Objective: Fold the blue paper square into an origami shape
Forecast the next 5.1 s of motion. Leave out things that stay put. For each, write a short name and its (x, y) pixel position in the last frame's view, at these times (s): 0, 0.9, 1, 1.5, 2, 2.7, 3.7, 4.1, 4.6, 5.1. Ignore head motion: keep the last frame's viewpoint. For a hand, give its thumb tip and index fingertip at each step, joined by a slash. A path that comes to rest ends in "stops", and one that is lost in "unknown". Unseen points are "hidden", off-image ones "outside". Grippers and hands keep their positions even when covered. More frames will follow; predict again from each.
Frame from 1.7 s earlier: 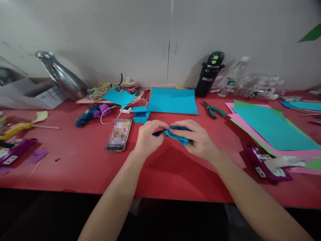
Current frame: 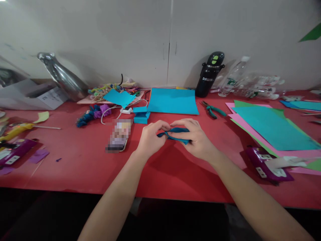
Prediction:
partly folded blue origami paper: (175, 134) (175, 133) (175, 133) (175, 133) (174, 131) (174, 130) (176, 126) (176, 123) (175, 122) (176, 130)
left hand: (161, 135)/(169, 129) (173, 134)/(176, 129) (173, 133)/(175, 129) (174, 131)/(175, 129) (173, 129)/(173, 131) (171, 130)/(175, 130) (169, 129)/(173, 131) (167, 127)/(171, 130) (167, 126)/(172, 129) (172, 133)/(172, 132)
right hand: (181, 136)/(166, 137) (182, 133)/(174, 130) (182, 133)/(175, 130) (180, 134)/(174, 131) (181, 130)/(180, 127) (183, 133)/(178, 132) (186, 131)/(181, 132) (187, 127)/(182, 128) (187, 127)/(182, 128) (188, 130)/(187, 127)

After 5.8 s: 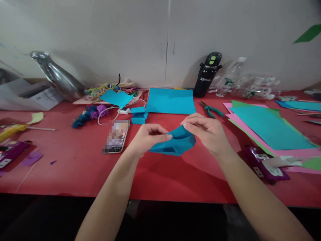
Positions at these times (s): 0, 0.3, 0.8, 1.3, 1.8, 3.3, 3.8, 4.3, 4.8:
left hand: (172, 137)/(168, 137) (174, 139)/(168, 139) (177, 137)/(175, 140) (175, 139)/(173, 144) (172, 134)/(170, 138) (176, 134)/(173, 139) (178, 144)/(177, 139) (176, 142)/(174, 142) (174, 138)/(173, 136)
right hand: (185, 125)/(182, 127) (185, 125)/(183, 126) (182, 129)/(180, 131) (181, 130)/(178, 132) (178, 146)/(175, 120) (175, 141)/(180, 139) (176, 139)/(181, 139) (177, 139)/(181, 137) (179, 135)/(183, 133)

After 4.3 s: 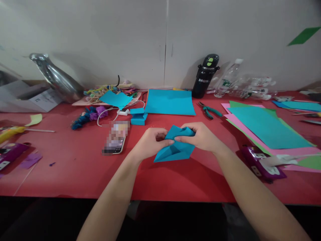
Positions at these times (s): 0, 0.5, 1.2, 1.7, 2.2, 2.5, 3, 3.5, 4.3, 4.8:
partly folded blue origami paper: (176, 145) (177, 141) (176, 144) (176, 146) (177, 145) (178, 146) (177, 146) (178, 152) (178, 144) (177, 135)
left hand: (175, 142)/(173, 142) (173, 139)/(173, 137) (170, 131)/(170, 134) (171, 135)/(171, 132) (171, 134)/(172, 134) (173, 135)/(173, 137) (173, 136)/(170, 138) (172, 143)/(169, 142) (169, 134)/(167, 140) (166, 127)/(165, 132)
right hand: (176, 139)/(180, 138) (178, 135)/(182, 134) (178, 138)/(182, 136) (177, 140)/(181, 138) (177, 138)/(182, 137) (178, 138)/(181, 137) (177, 139)/(182, 138) (178, 144)/(179, 141) (181, 129)/(181, 130) (181, 130)/(178, 123)

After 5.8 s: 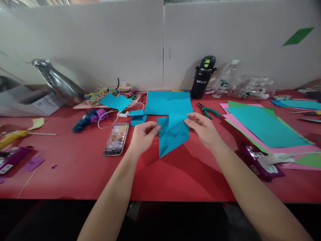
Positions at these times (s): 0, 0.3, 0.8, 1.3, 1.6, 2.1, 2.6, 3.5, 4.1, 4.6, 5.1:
partly folded blue origami paper: (173, 133) (172, 132) (172, 132) (171, 133) (172, 133) (174, 136) (176, 136) (175, 147) (175, 149) (173, 139) (176, 132)
left hand: (161, 127)/(160, 131) (160, 126)/(159, 130) (160, 126)/(160, 130) (160, 126)/(159, 129) (160, 126)/(159, 131) (163, 129)/(163, 133) (166, 130)/(165, 134) (169, 136)/(167, 141) (172, 139)/(170, 143) (164, 133)/(170, 132) (166, 135)/(172, 131)
right hand: (185, 119)/(185, 119) (185, 122)/(181, 122) (186, 120)/(187, 127) (180, 125)/(184, 133) (183, 123)/(178, 119) (177, 128)/(178, 127) (177, 128)/(178, 119) (173, 141)/(172, 123) (173, 143)/(173, 136) (175, 144)/(174, 125) (179, 133)/(173, 128)

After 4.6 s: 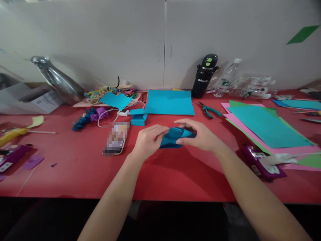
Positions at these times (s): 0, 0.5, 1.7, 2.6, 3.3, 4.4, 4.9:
partly folded blue origami paper: (174, 138) (177, 132) (174, 121) (175, 125) (171, 121) (168, 118) (169, 125)
left hand: (165, 132)/(171, 131) (167, 134)/(172, 130) (168, 128)/(165, 129) (170, 131)/(166, 138) (164, 127)/(157, 135) (164, 127)/(159, 135) (170, 129)/(166, 133)
right hand: (176, 144)/(174, 124) (180, 132)/(174, 127) unknown

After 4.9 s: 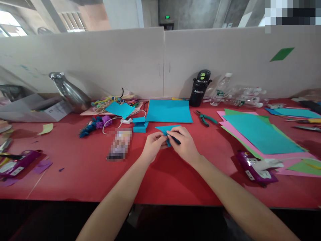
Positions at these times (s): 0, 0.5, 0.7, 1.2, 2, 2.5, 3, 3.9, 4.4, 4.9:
partly folded blue origami paper: (169, 132) (167, 129) (166, 128) (167, 128) (170, 128) (170, 129) (169, 128) (172, 127) (166, 124) (170, 126)
left hand: (169, 136)/(166, 140) (167, 134)/(163, 137) (166, 134)/(160, 137) (163, 130)/(161, 136) (166, 132)/(158, 141) (166, 132)/(160, 141) (164, 131)/(158, 140) (168, 133)/(167, 139) (163, 130)/(165, 132) (168, 134)/(169, 138)
right hand: (171, 136)/(165, 133) (171, 136)/(166, 127) (170, 137)/(164, 132) (167, 138)/(164, 133) (172, 134)/(178, 121) (172, 133)/(180, 121) (175, 130)/(181, 120) (171, 133)/(170, 127) (178, 128)/(177, 130) (174, 130)/(175, 130)

